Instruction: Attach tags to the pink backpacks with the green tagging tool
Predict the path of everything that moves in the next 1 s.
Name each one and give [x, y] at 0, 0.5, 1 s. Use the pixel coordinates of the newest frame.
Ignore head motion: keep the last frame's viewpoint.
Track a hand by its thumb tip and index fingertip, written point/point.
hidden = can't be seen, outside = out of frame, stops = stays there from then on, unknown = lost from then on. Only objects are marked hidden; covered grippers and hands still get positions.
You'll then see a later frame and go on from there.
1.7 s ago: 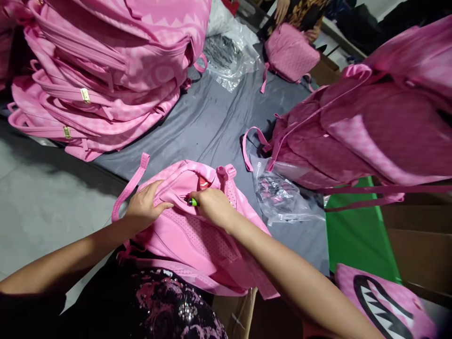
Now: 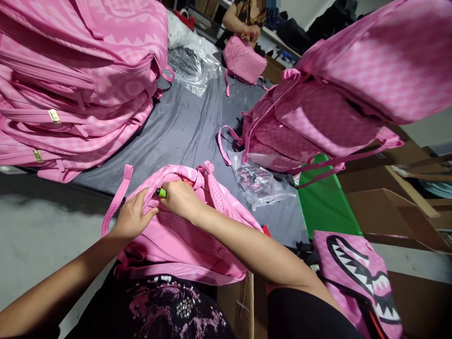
green pen-shaped tagging tool: [162, 192] [165, 198] [162, 204]

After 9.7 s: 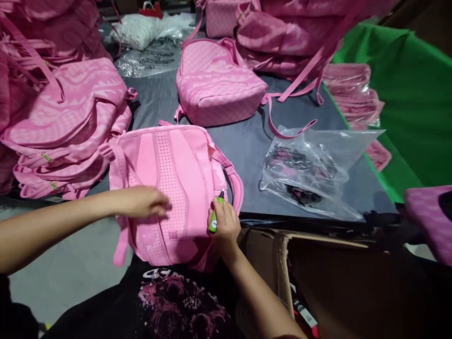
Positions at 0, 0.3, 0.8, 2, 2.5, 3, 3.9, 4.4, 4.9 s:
pink backpack: [169, 195] [172, 193] [169, 191] [166, 182] [174, 191] [166, 246] [175, 222] [175, 215] [171, 211]
green pen-shaped tagging tool: [215, 216] [214, 215] [239, 202] [226, 177] [226, 187] [210, 193] [178, 204] [177, 193] [181, 191]
left hand: [168, 211]/[169, 210] [209, 176]/[201, 168] [203, 184]/[197, 171] [203, 183]/[197, 180] [197, 177]/[193, 168] [175, 218]/[163, 209] [162, 191]/[169, 149] [164, 180]/[172, 151] [162, 175]/[173, 152]
right hand: [213, 210]/[215, 199] [215, 211]/[214, 198] [225, 195]/[226, 185] [212, 173]/[208, 177] [214, 182]/[218, 172] unknown

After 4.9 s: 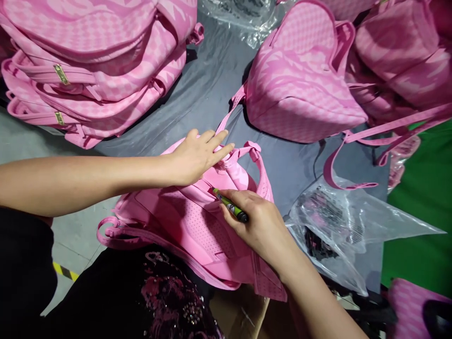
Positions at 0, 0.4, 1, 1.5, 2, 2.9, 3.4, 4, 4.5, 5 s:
pink backpack: [201, 217] [200, 214] [201, 214] [198, 212] [198, 212] [194, 210] [206, 227] [214, 227] [211, 227] [212, 225]
green pen-shaped tagging tool: [230, 205] [231, 204] [229, 200] [226, 199] [228, 199] [223, 198] [201, 198] [198, 198] [197, 193] [191, 189]
left hand: [205, 169]/[232, 147] [217, 179]/[260, 154] [221, 170]/[254, 151] [218, 167]/[252, 152] [215, 169]/[252, 151] [216, 169]/[253, 151] [180, 179]/[221, 131] [175, 164]/[211, 136] [168, 170]/[206, 133] [167, 167]/[206, 134]
right hand: [223, 205]/[216, 196] [224, 203]/[218, 195] [220, 199]/[212, 192] [219, 198]/[209, 191] [231, 204]/[205, 192] [216, 196]/[208, 186] [195, 197]/[189, 184] [195, 197]/[186, 185] [191, 192]/[186, 179] [187, 189]/[180, 176]

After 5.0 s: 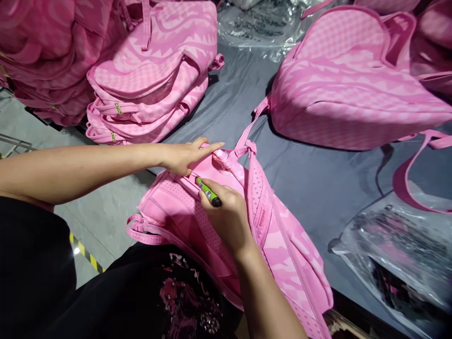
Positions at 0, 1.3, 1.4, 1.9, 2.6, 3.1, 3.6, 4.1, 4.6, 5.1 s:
pink backpack: [230, 231] [239, 227] [240, 227] [228, 223] [217, 225] [222, 226] [196, 206] [199, 210] [198, 212] [208, 223]
green pen-shaped tagging tool: [208, 192] [206, 190] [209, 192] [205, 191] [202, 190] [202, 189] [405, 305] [387, 281] [401, 298] outside
left hand: [187, 173]/[223, 143] [182, 170]/[208, 135] [182, 171]/[208, 134] [184, 172]/[208, 134] [182, 171]/[209, 136] [182, 170]/[207, 137] [190, 164]/[203, 134] [190, 163]/[205, 135] [191, 162]/[205, 135] [234, 189]/[244, 162]
right hand: [204, 192]/[198, 180] [204, 191]/[195, 178] [205, 192]/[197, 179] [197, 189]/[194, 178] [194, 189]/[192, 177] [191, 185]/[186, 174] [411, 316]/[411, 305] [399, 286]/[395, 289] [394, 302]/[380, 283] [359, 279]/[354, 278]

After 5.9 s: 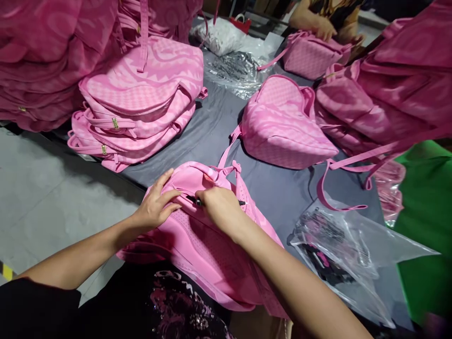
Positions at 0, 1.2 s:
green pen-shaped tagging tool: [200, 202] [234, 234]
right hand: [204, 200]/[199, 204] [238, 238]/[231, 236]

